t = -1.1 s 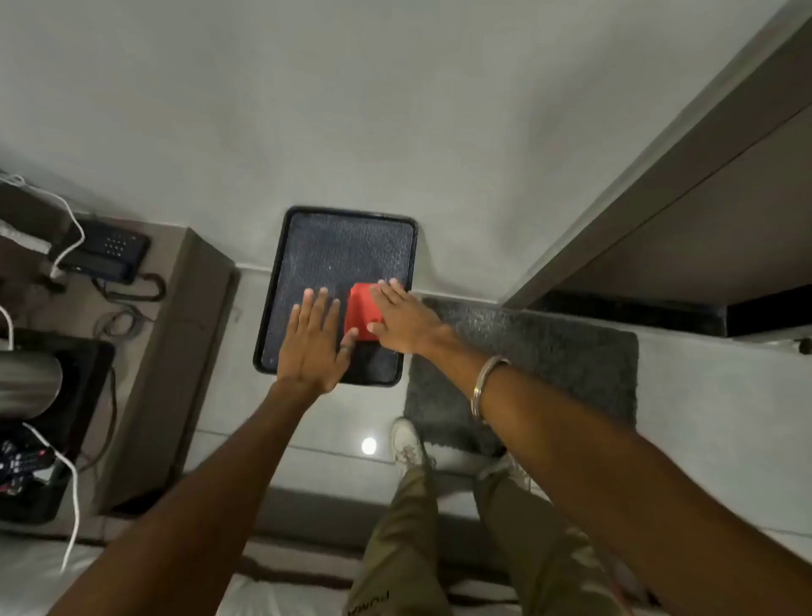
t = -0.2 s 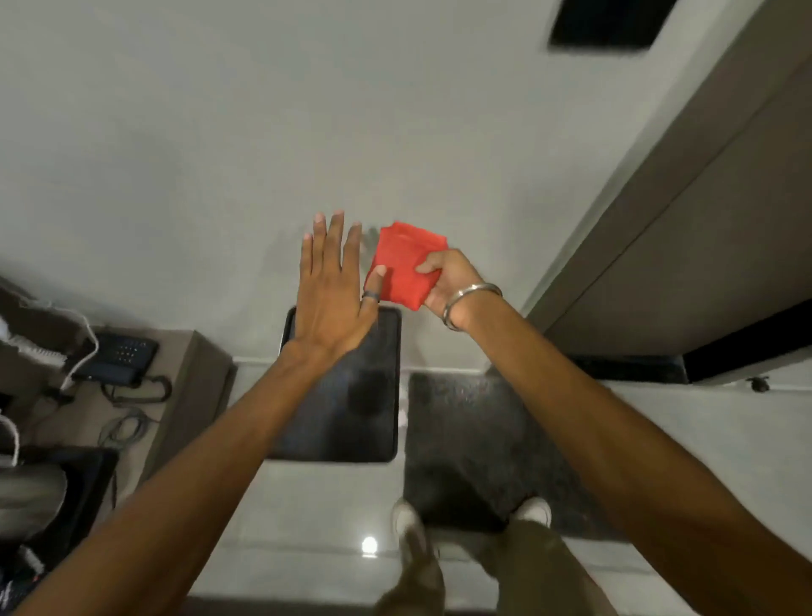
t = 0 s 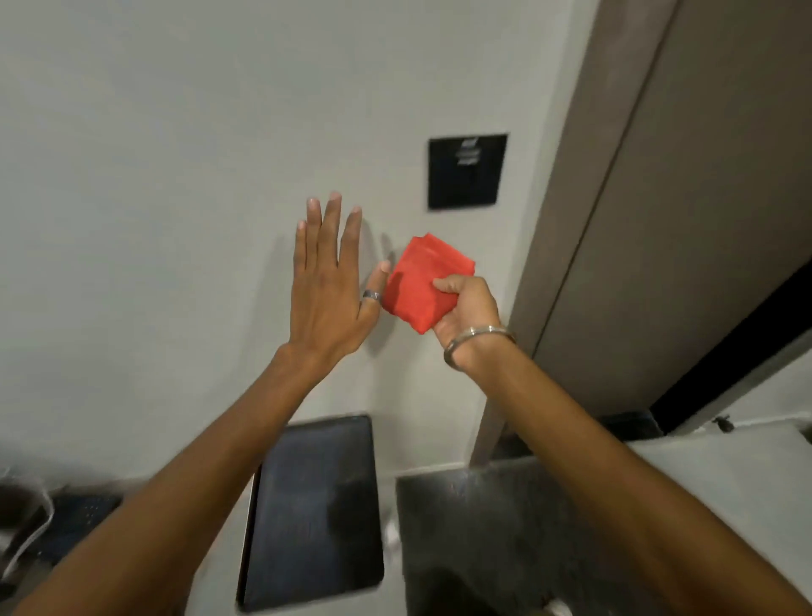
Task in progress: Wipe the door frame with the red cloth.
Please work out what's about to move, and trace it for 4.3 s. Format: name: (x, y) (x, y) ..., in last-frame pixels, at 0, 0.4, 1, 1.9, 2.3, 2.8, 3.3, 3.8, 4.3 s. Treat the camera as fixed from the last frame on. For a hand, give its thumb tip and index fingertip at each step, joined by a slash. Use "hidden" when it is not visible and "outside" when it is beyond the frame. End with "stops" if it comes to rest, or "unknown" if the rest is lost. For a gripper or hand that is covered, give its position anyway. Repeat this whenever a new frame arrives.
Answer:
red folded cloth: (426, 281) outside outside (597, 124) (602, 115) outside outside outside outside
left hand: (387, 250)/(357, 196) (542, 7)/outside outside outside outside outside outside outside outside
right hand: (444, 279)/(446, 256) (681, 29)/outside (614, 7)/outside (551, 155)/(588, 91) (554, 144)/(599, 84) (598, 0)/outside outside outside outside

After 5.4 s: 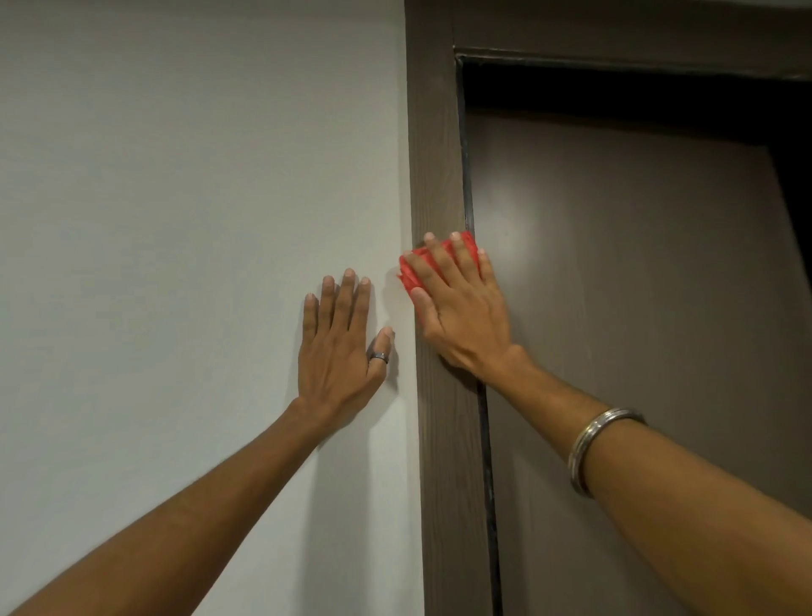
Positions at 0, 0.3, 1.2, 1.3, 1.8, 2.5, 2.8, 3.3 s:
red folded cloth: (439, 264) (452, 227) (437, 131) (439, 140) (445, 275) (463, 588) outside outside
left hand: (380, 331)/(356, 279) (385, 304)/(362, 252) (388, 275)/(361, 227) (389, 279)/(362, 232) (381, 392)/(351, 343) (388, 600)/(365, 533) outside/(371, 585) outside
right hand: (418, 281)/(420, 239) (420, 244)/(427, 201) (409, 146)/(413, 115) (411, 154)/(417, 122) (411, 296)/(426, 255) (429, 609)/(444, 551) outside outside

